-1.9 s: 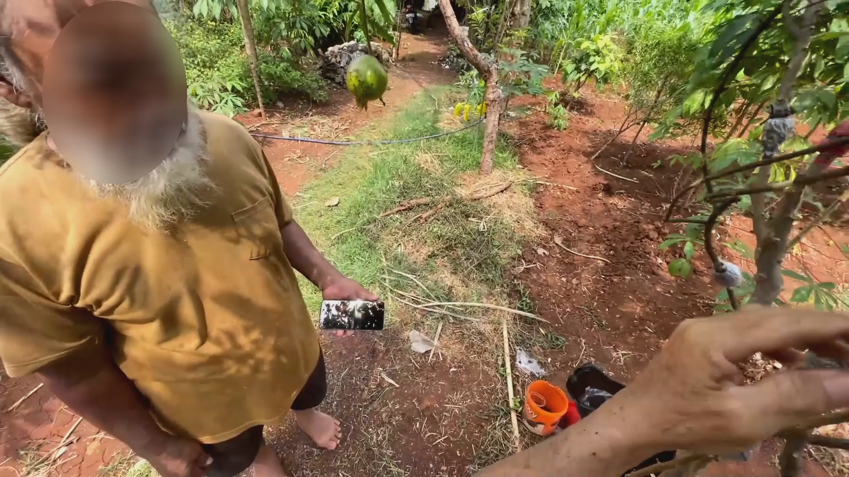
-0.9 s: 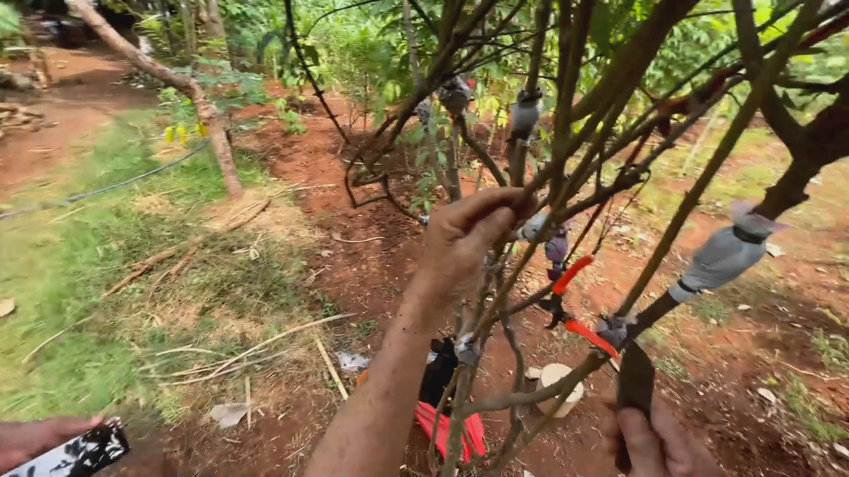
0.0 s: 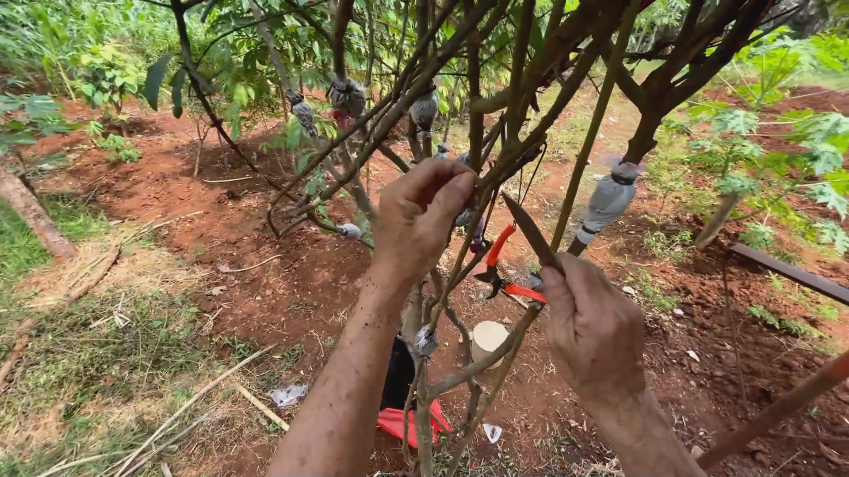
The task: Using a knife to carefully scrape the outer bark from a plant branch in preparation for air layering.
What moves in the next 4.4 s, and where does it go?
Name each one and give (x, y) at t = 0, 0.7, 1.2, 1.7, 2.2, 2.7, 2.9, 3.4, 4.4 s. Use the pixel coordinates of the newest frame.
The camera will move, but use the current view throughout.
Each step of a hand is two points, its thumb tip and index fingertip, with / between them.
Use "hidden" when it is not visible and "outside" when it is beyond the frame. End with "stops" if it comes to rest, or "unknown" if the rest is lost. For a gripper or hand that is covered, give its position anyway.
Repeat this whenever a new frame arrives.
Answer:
wooden-handled knife: (549, 257) (510, 237) (506, 226) (503, 224) (498, 221) (491, 222) (496, 221) (499, 220) (506, 208)
left hand: (465, 178)/(471, 188) (456, 193)/(471, 181) (460, 195)/(471, 180) (461, 192)/(473, 178) (433, 196)/(467, 184) (434, 199)/(468, 175) (442, 199)/(475, 179) (448, 199)/(475, 176) (452, 189)/(471, 179)
right hand: (550, 276)/(551, 264) (501, 253)/(515, 221) (492, 238)/(515, 207) (484, 236)/(515, 209) (484, 233)/(514, 197) (475, 235)/(506, 194) (481, 232)/(514, 194) (480, 231)/(513, 193) (483, 215)/(517, 178)

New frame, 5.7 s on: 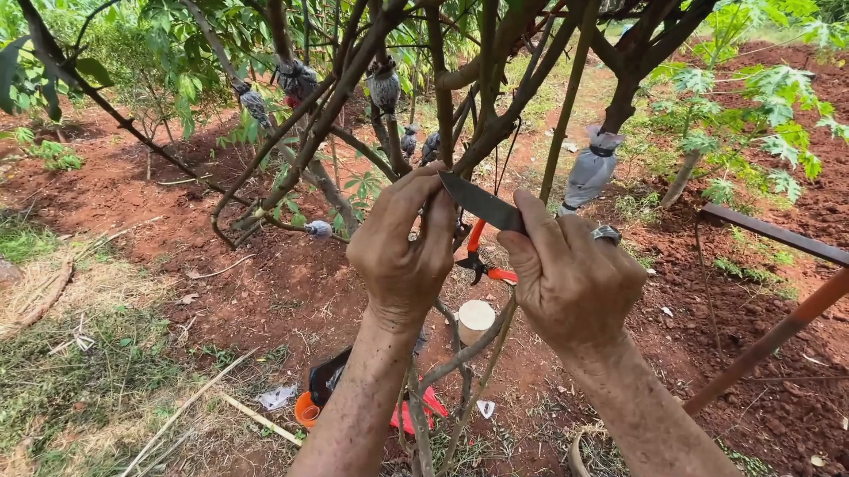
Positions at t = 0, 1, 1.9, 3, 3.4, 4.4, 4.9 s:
wooden-handled knife: (517, 221) (492, 239) (419, 292) (459, 244) (481, 286) (482, 294) (478, 308)
left hand: (444, 186)/(442, 180) (432, 172)/(469, 189) (423, 191)/(444, 204) (436, 183)/(449, 227) (405, 198)/(422, 156) (434, 164)/(446, 161) (447, 179)/(453, 161)
right hand: (503, 236)/(520, 195) (483, 257)/(505, 217) (404, 233)/(402, 246) (454, 224)/(449, 255) (477, 288)/(469, 297) (489, 238)/(461, 227) (487, 241)/(464, 239)

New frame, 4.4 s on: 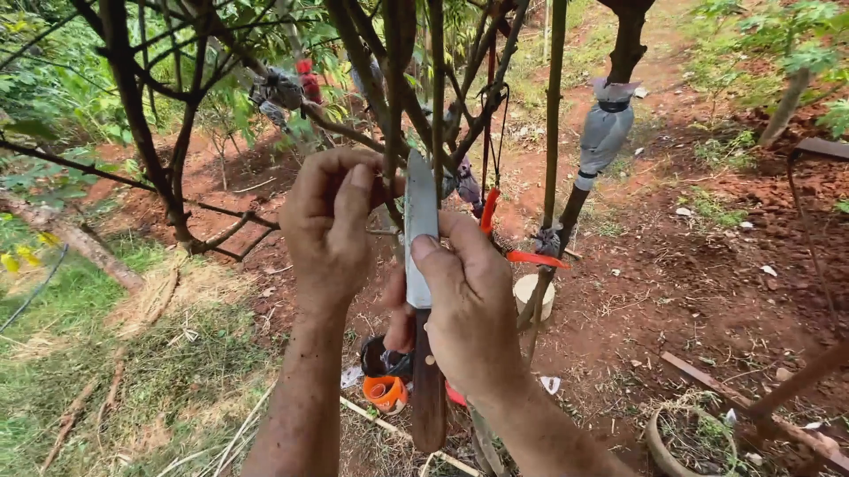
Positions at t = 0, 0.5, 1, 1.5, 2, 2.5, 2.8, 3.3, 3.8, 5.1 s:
wooden-handled knife: (423, 302) (402, 322) (365, 333) (389, 323) (440, 206) (406, 170) (443, 273) (388, 299) (369, 305) (451, 244)
left hand: (358, 170)/(374, 164) (377, 182)/(386, 161) (385, 184)/(390, 168) (368, 184)/(382, 167) (357, 201)/(370, 181) (357, 210)/(365, 190) (357, 202)/(371, 182) (363, 195)/(377, 178) (371, 194)/(381, 180) (380, 206)/(374, 176)
right hand: (422, 243)/(399, 232) (404, 251)/(382, 250) (383, 260)/(368, 265) (372, 258)/(367, 266) (410, 189)/(387, 192) (392, 179)/(382, 184) (427, 222)/(426, 226) (382, 231)/(374, 234) (378, 235)/(374, 248) (449, 240)/(431, 221)

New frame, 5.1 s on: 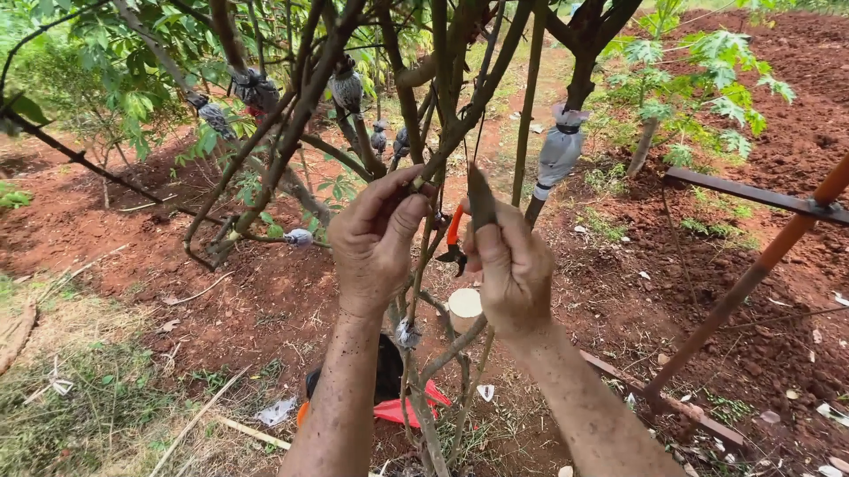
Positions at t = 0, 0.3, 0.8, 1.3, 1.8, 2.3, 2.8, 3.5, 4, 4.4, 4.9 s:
wooden-handled knife: (488, 232) (470, 201) (480, 181) (476, 167) (487, 165) (481, 181) (505, 191) (482, 176) (492, 160) (492, 184) (478, 266)
left hand: (420, 198)/(415, 170) (423, 194)/(416, 162) (419, 199)/(415, 165) (411, 196)/(401, 169) (413, 193)/(397, 163) (440, 203)/(413, 170) (445, 191)/(424, 185) (411, 195)/(413, 169) (422, 186)/(419, 164) (400, 189)/(411, 165) (414, 186)/(417, 164)
right hand: (491, 226)/(464, 213) (455, 217)/(446, 164) (463, 198)/(444, 151) (441, 187)/(442, 136) (446, 184)/(452, 135) (470, 201)/(455, 150) (495, 205)/(503, 173) (458, 191)/(465, 143) (446, 188)/(453, 132) (492, 194)/(484, 187) (449, 206)/(442, 219)

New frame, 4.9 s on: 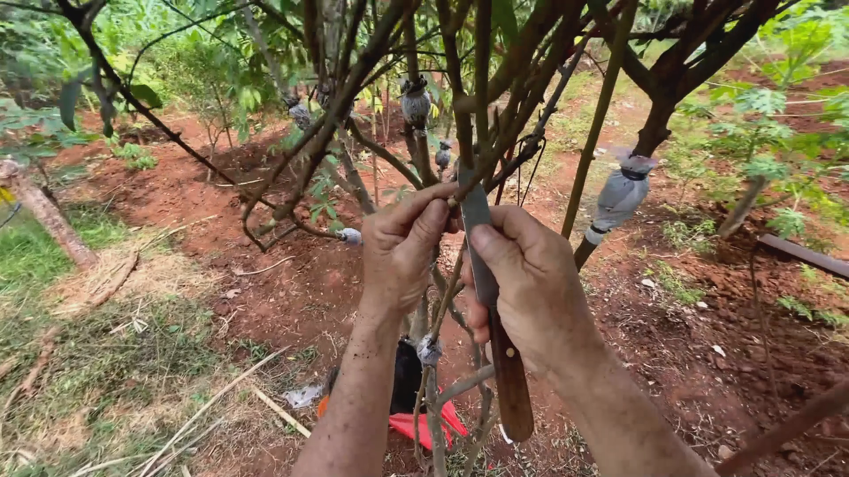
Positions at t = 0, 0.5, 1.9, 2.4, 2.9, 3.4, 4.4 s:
wooden-handled knife: (491, 298) (462, 301) (445, 198) (435, 209) (453, 215) (487, 228) (492, 297)
left hand: (445, 207)/(454, 187) (437, 214)/(450, 192) (433, 229)/(439, 215) (433, 226)/(436, 218) (443, 231)/(438, 192) (435, 224)/(436, 182) (444, 221)/(456, 181)
right hand: (472, 233)/(463, 244) (453, 231)/(440, 243) (438, 185)/(429, 194) (423, 196)/(410, 203) (449, 204)/(428, 209) (453, 204)/(442, 215) (463, 223)/(461, 243)

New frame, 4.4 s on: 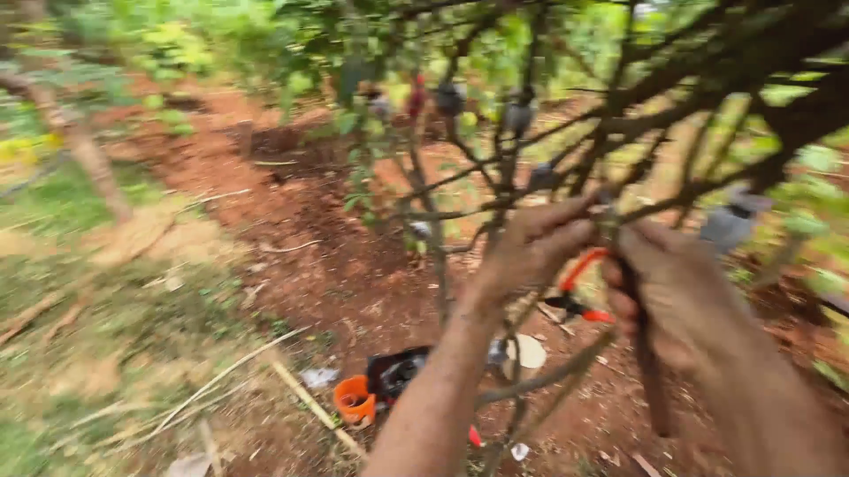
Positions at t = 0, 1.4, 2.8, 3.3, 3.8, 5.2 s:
wooden-handled knife: (634, 302) hidden (542, 306) (531, 301) (536, 318) (610, 414)
left hand: (587, 226)/(598, 191) (605, 225)/(618, 231) (608, 219)/(632, 223) (594, 213)/(611, 229) (616, 233)/(641, 245) (624, 180)/(634, 198)

